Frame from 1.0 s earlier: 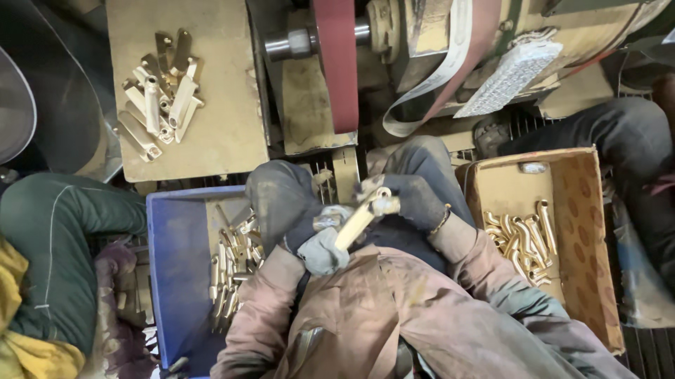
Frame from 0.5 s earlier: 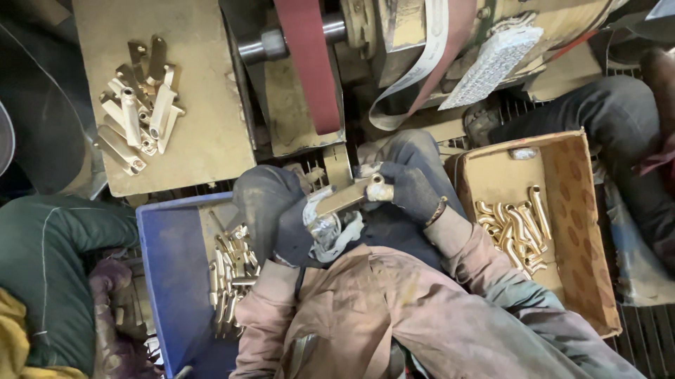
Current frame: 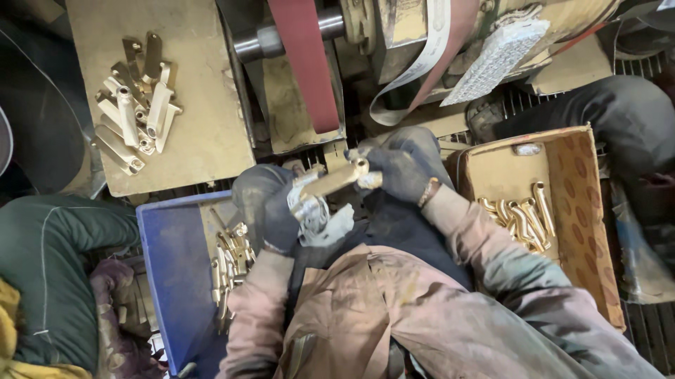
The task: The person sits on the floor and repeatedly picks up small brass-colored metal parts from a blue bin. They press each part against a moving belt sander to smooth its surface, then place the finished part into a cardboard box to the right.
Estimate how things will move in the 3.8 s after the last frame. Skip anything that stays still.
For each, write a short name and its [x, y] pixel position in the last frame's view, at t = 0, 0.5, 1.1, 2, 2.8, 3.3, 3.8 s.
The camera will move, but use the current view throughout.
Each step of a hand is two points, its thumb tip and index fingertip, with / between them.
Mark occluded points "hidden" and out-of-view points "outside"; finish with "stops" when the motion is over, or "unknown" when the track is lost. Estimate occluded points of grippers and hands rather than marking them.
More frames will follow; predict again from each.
brass lever handle: [333, 180] [317, 142] [318, 141] [347, 207] [349, 212] [347, 210] [348, 204]
light grey rag: [326, 224] [305, 176] [308, 175] [323, 238] [322, 241] [320, 236] [324, 225]
left hand: [298, 188]/[288, 171] [292, 149]/[293, 140] [290, 145]/[296, 141] [309, 215]/[305, 198] [298, 212]/[295, 198] [291, 205]/[280, 186] [320, 209]/[321, 183]
right hand: [362, 175]/[353, 154] [338, 140]/[336, 131] [337, 135]/[337, 138] [374, 211]/[365, 181] [374, 225]/[363, 192] [369, 226]/[363, 192] [371, 231]/[363, 193]

